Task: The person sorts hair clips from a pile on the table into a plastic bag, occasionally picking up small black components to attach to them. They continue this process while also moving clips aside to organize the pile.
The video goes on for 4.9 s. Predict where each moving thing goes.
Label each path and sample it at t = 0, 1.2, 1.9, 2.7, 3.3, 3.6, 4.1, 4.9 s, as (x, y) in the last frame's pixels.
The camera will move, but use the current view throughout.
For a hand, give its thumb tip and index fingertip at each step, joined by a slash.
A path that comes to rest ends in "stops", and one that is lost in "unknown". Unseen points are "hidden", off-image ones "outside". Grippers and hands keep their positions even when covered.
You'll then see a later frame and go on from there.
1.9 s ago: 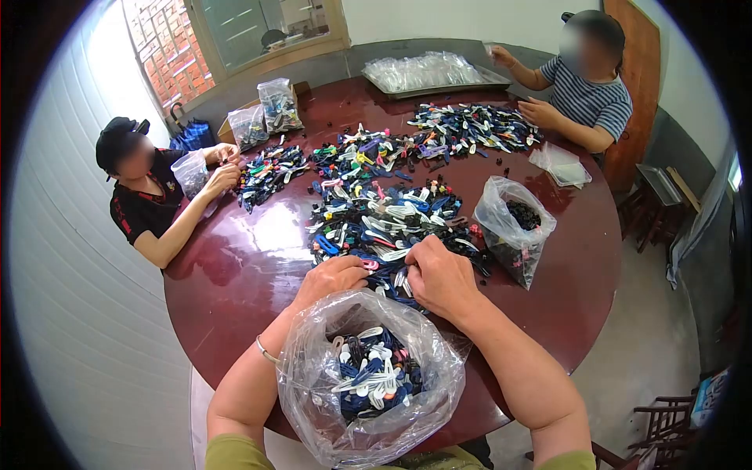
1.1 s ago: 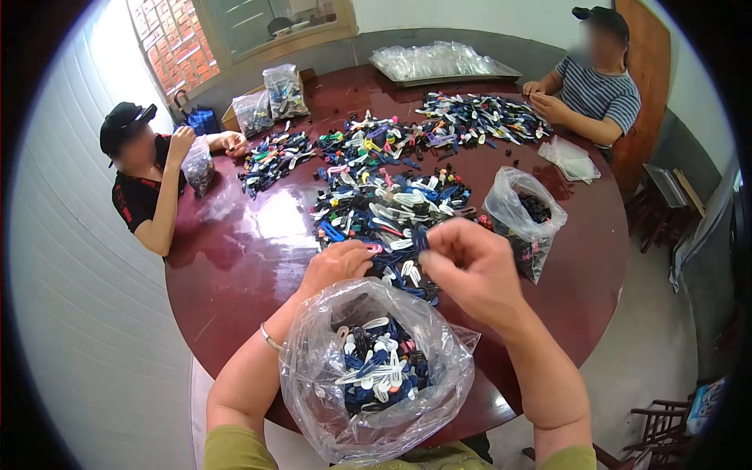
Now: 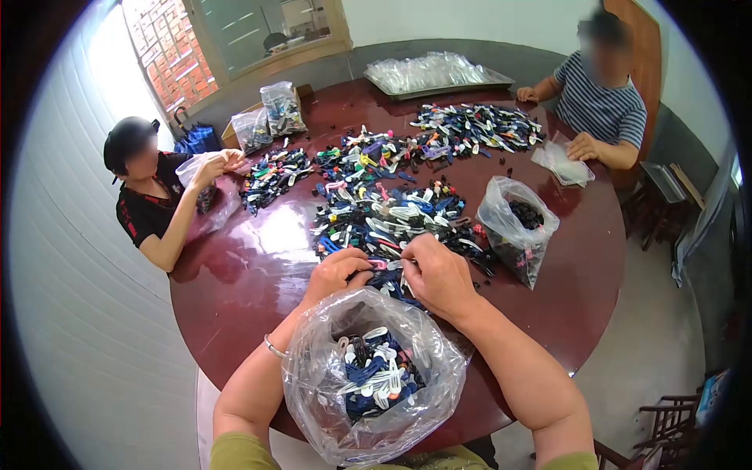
left hand: (368, 276)/(365, 266) (372, 290)/(371, 280) (372, 286)/(370, 274) (375, 291)/(372, 281) (364, 277)/(362, 270) (363, 278)/(358, 270) (364, 277)/(361, 264) (371, 297)/(367, 289)
right hand: (407, 263)/(411, 260) (391, 281)/(389, 274) (404, 260)/(400, 253) (383, 284)/(377, 274) (419, 268)/(420, 243) (401, 279)/(396, 266) (386, 310)/(389, 291) (399, 263)/(406, 268)

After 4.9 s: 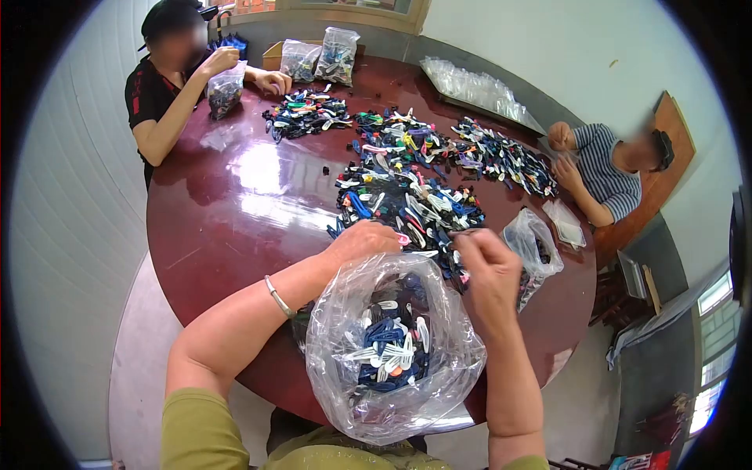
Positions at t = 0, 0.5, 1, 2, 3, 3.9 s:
left hand: (391, 269)/(389, 260) (373, 298)/(374, 277) (374, 295)/(376, 283) (373, 272)/(374, 264) (390, 312)/(391, 307) (389, 303)/(376, 289)
right hand: (456, 247)/(459, 254) (417, 279)/(415, 262) (468, 242)/(467, 235) (434, 280)/(436, 274) (430, 311)/(430, 298) (417, 304)/(423, 282)

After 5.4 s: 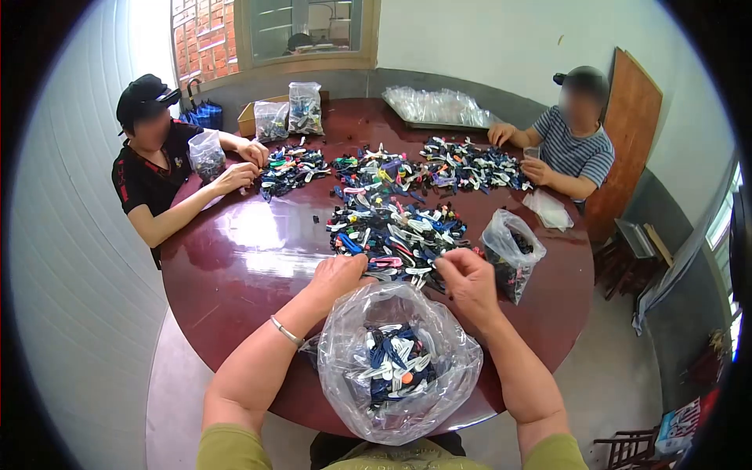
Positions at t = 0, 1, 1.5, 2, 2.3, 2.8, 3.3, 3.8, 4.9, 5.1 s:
left hand: (372, 282)/(357, 273) (373, 283)/(365, 277) (370, 285)/(365, 280) (371, 287)/(365, 279) (374, 284)/(366, 275) (376, 297)/(372, 288) (388, 299)/(392, 283) (374, 302)/(372, 289) (369, 284)/(360, 282) (370, 283)/(362, 280)
right hand: (437, 263)/(438, 266) (399, 286)/(403, 283) (460, 267)/(461, 279) (444, 288)/(447, 286) (422, 290)/(433, 278) (435, 278)/(440, 272) (442, 261)/(445, 260) (442, 257)/(444, 257) (437, 270)/(438, 261) (424, 275)/(426, 265)

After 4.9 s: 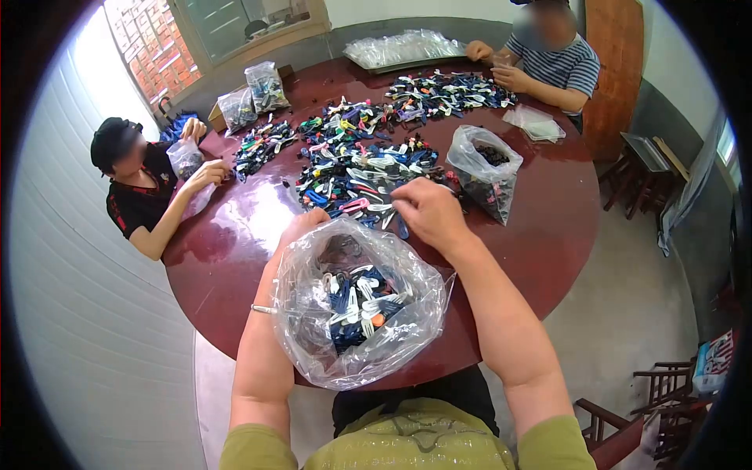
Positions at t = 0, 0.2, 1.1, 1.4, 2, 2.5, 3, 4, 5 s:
white hair clip: (380, 208) (380, 207) (359, 235) hidden hidden hidden hidden hidden hidden
black hair clip: hidden hidden hidden hidden hidden hidden (384, 220) (457, 207) (463, 200)
left hand: (334, 232)/(327, 233) (336, 231)/(329, 230) (334, 219)/(335, 218) (337, 223)/(336, 222) (330, 225)/(322, 223) (330, 254)/(315, 241) (341, 243)/(322, 230) (318, 261)/(277, 213) (334, 177)/(316, 168)
right hand: (395, 202)/(396, 193) (388, 211)/(389, 200) (383, 222)/(384, 216) (398, 219)/(408, 214) (402, 184)/(402, 182) (391, 239)/(403, 220) (387, 223)/(388, 219) (467, 216)/(463, 214) (462, 208)/(462, 207)

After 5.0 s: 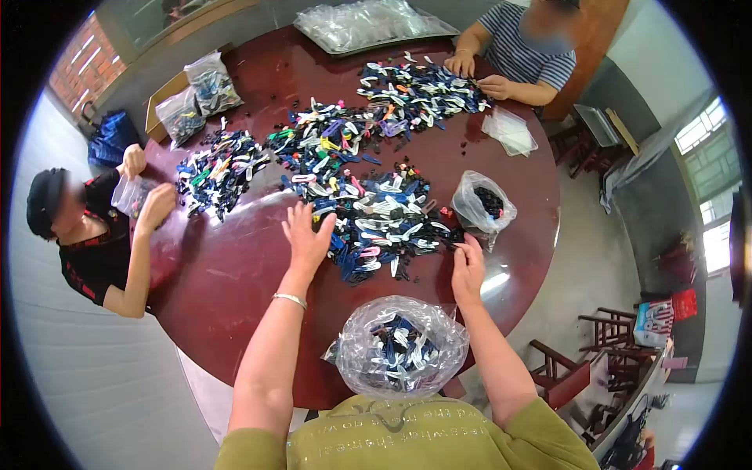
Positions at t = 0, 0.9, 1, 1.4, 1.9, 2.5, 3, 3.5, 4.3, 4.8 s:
black hair clip: (458, 241) (425, 290) (414, 284) (439, 272) hidden hidden hidden hidden hidden hidden
left hand: (333, 219)/(306, 204) (336, 282)/(326, 266) (348, 285)/(339, 270) (331, 298)/(328, 285) (367, 350)/(364, 337) (337, 307)/(332, 297) (352, 287)/(344, 270) (348, 284)/(342, 271) stops
right hand: (458, 250)/(456, 246) (432, 283)/(426, 285) (420, 279)/(414, 282) (440, 281)/(436, 273) (404, 284)/(401, 274) (392, 288)/(394, 283) (406, 281)/(408, 274) (403, 283)/(408, 275) (411, 262)/(413, 255) (400, 271)/(398, 268)

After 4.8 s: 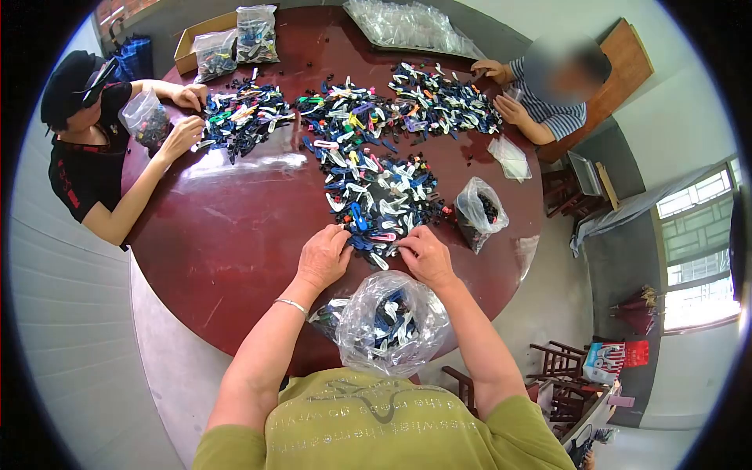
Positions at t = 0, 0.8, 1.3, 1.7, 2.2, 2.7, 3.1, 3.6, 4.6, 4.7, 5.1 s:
blue hair clip: hidden hidden hidden hidden hidden (361, 242) (401, 304) hidden hidden hidden hidden
left hand: (349, 247)/(348, 236) (346, 246)/(344, 243) (345, 242)/(341, 240) (349, 249)/(349, 246) (349, 247)/(347, 244) (351, 249)/(347, 247) (350, 244)/(347, 242) (348, 245)/(351, 240) (362, 252)/(363, 248) (365, 255)/(364, 249) (382, 285)/(379, 277)
right hand: (403, 248)/(403, 244) (364, 255)/(367, 246) (406, 263)/(409, 263) (379, 255)/(377, 246) (380, 246)/(380, 241) (369, 245)/(369, 242) (415, 292)/(411, 286) (370, 249)/(372, 243) (377, 257)/(376, 253) (382, 257)/(381, 252) (428, 284)/(428, 282)

